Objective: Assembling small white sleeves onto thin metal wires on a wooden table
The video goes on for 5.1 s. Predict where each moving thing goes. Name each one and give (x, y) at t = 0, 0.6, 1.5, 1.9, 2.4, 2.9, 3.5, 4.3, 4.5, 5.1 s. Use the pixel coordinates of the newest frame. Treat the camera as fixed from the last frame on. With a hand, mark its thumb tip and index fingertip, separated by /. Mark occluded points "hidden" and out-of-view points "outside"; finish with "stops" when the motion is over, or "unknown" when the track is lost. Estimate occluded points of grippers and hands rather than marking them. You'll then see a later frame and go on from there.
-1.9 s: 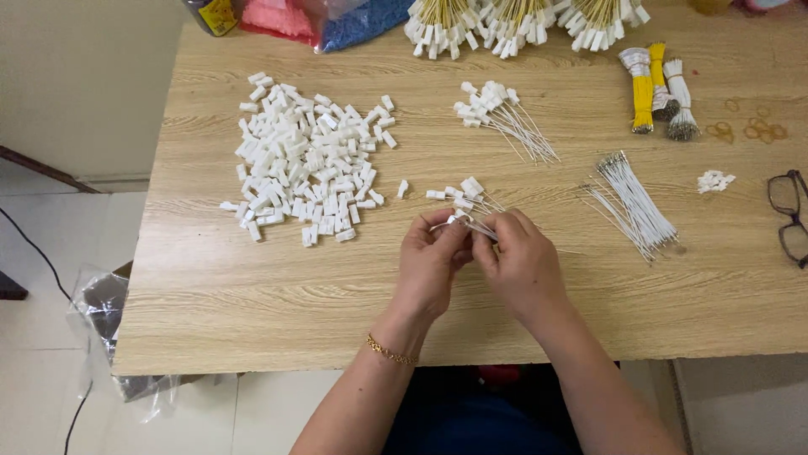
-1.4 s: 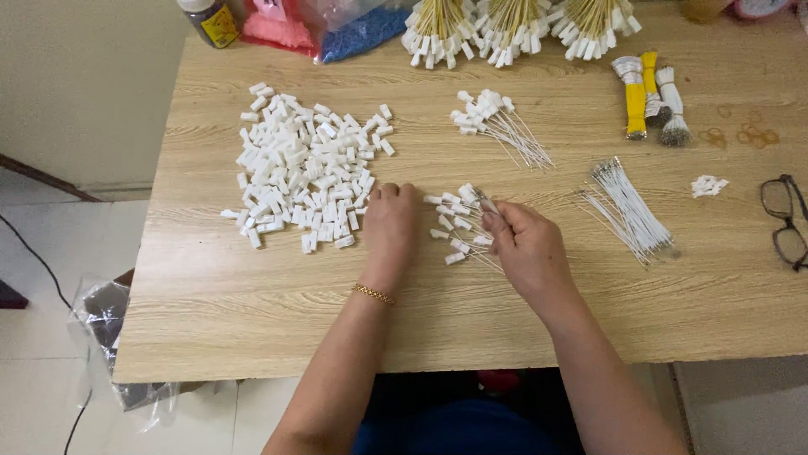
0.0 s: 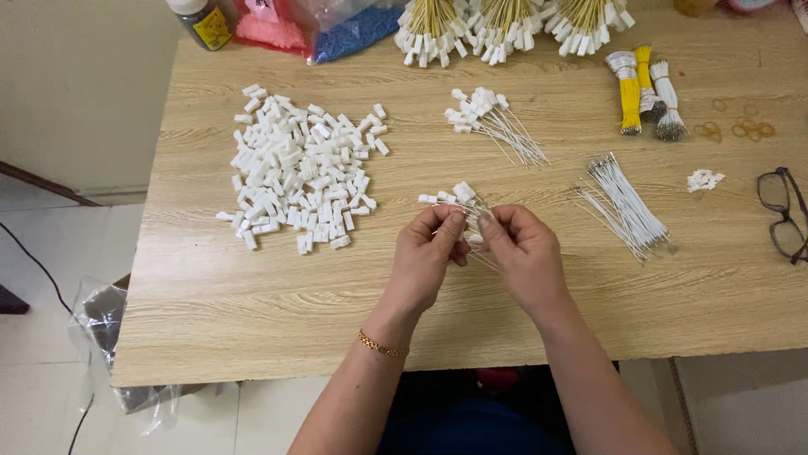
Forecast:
small bunch of thin white wires: (485, 215) (496, 228) (481, 228) (469, 226) (469, 223) (494, 193) (487, 204) (484, 210) (491, 204) (518, 162)
left hand: (459, 214)/(464, 217) (444, 209)/(448, 199) (445, 205)/(445, 205) (444, 204)/(443, 205) (448, 207)/(444, 207) (374, 200)/(369, 204) (401, 216)/(405, 210) (470, 210)/(470, 204) (470, 203)/(470, 202) (462, 164)/(467, 153)
right hand: (479, 220)/(477, 223) (475, 230)/(475, 227) (471, 230)/(474, 231) (466, 229)/(468, 229) (464, 228)/(469, 228) (489, 199)/(484, 205) (482, 214)/(477, 205) (479, 217)/(478, 216) (484, 206)/(480, 211) (494, 160)/(493, 163)

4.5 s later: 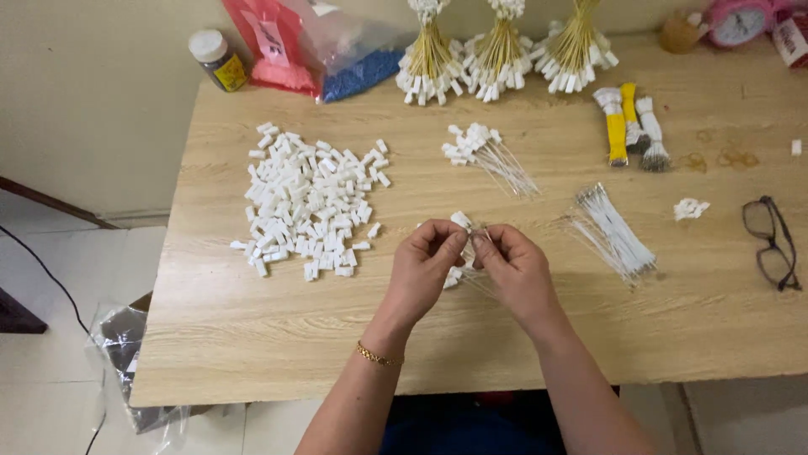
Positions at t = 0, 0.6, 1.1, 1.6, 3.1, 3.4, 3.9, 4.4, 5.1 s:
small bunch of thin white wires: (482, 235) (504, 199) (522, 209) (521, 219) (490, 207) (496, 176) (502, 185) (537, 203) (506, 214)
left hand: (463, 235)/(463, 233) (455, 199)/(460, 188) (457, 205)/(462, 190) (466, 215)/(467, 193) (389, 143)/(384, 142) (401, 144)/(400, 138) (478, 177)/(485, 170) (473, 193)/(480, 173) (450, 179)/(464, 184)
right hand: (476, 238)/(472, 242) (482, 197)/(481, 200) (500, 204)/(497, 210) (494, 221)/(503, 221) (488, 214)/(479, 199) (496, 184)/(487, 186) (492, 184)/(485, 183) (506, 202)/(505, 205) (489, 207)/(495, 207)

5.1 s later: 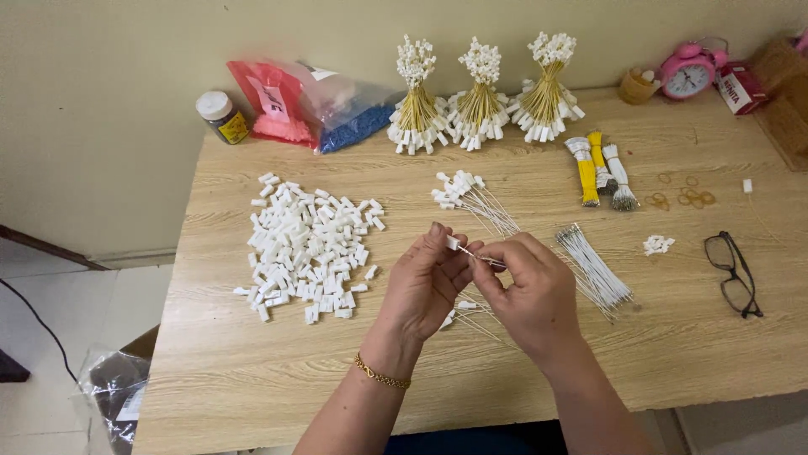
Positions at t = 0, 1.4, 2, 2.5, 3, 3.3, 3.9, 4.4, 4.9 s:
small bunch of thin white wires: (487, 260) (468, 259) (478, 242) (491, 251) (488, 253) (486, 261) stops
left hand: (438, 227)/(451, 231) (407, 228)/(404, 215) (380, 233)/(384, 236) (391, 233)/(391, 220) (472, 267)/(472, 248) (449, 256)/(450, 236) (452, 253)/(451, 235) (440, 242)/(437, 236) (446, 245)/(438, 237)
right hand: (473, 254)/(477, 255) (470, 270)/(466, 272) (475, 245)/(471, 240) (476, 251)/(472, 251) (478, 248)/(469, 257) (471, 260)/(468, 268) stops

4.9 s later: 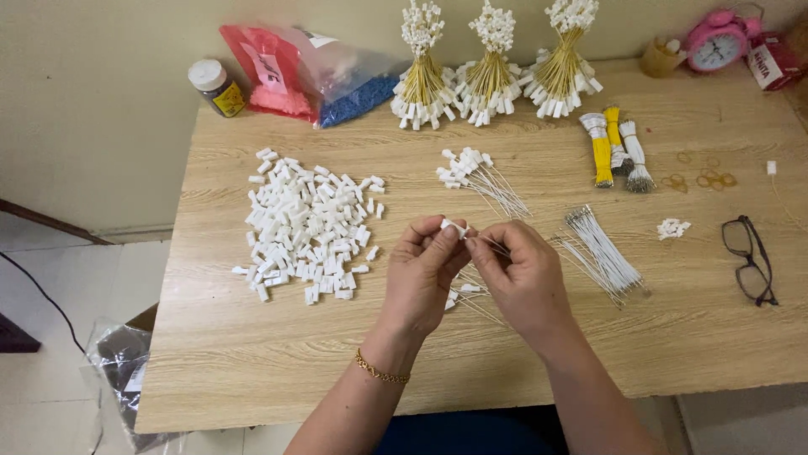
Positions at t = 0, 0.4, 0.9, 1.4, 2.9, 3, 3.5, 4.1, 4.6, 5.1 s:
small bunch of thin white wires: (492, 244) (482, 241) (467, 239) (481, 228) (482, 239) (482, 239) (473, 237) hidden hidden hidden
small bunch of thin white wires: (588, 269) (588, 269) (588, 269) (588, 269) (588, 269) (588, 269) (588, 269) (588, 269) (588, 269) (562, 237)
left hand: (449, 228)/(441, 219) (449, 230)/(441, 223) (450, 229)/(440, 227) (379, 210)/(379, 210) (453, 226)/(454, 211) (452, 224)/(452, 211) (455, 229)/(452, 217) (410, 204)/(398, 188) (385, 211)/(381, 208) (437, 252)/(440, 244)
right hand: (472, 239)/(477, 249) (473, 238)/(474, 244) (464, 239)/(465, 245) (478, 237)/(475, 232) (485, 240)/(486, 241) (483, 242)/(482, 244) (476, 241)/(475, 245) (470, 250)/(470, 251) (558, 248)/(578, 235) (565, 243)/(571, 250)

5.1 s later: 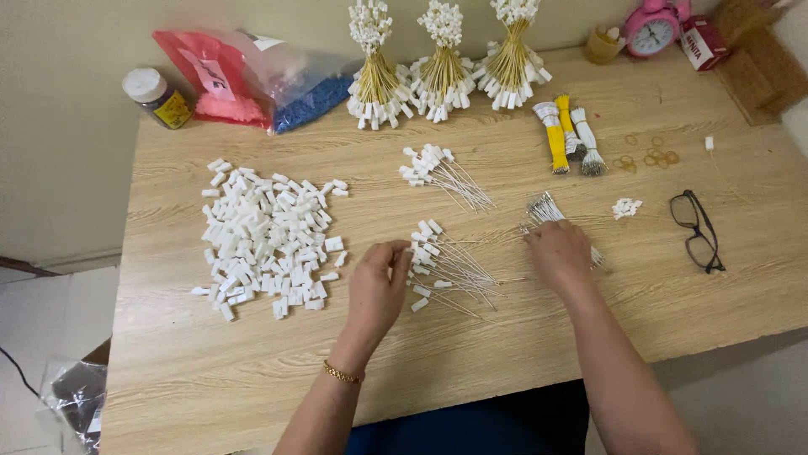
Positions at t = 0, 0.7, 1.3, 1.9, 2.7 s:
small bunch of thin white wires: (530, 229) (498, 241) (467, 258) (478, 250) (474, 251)
left hand: (409, 255)/(411, 246) (436, 261)/(432, 243) (446, 252)/(445, 250) (438, 253)/(441, 238) (435, 250)/(430, 231)
right hand: (534, 233)/(540, 239) (497, 242)/(495, 240) (462, 256)/(459, 259) (460, 247)/(458, 248) (457, 249)/(455, 256)

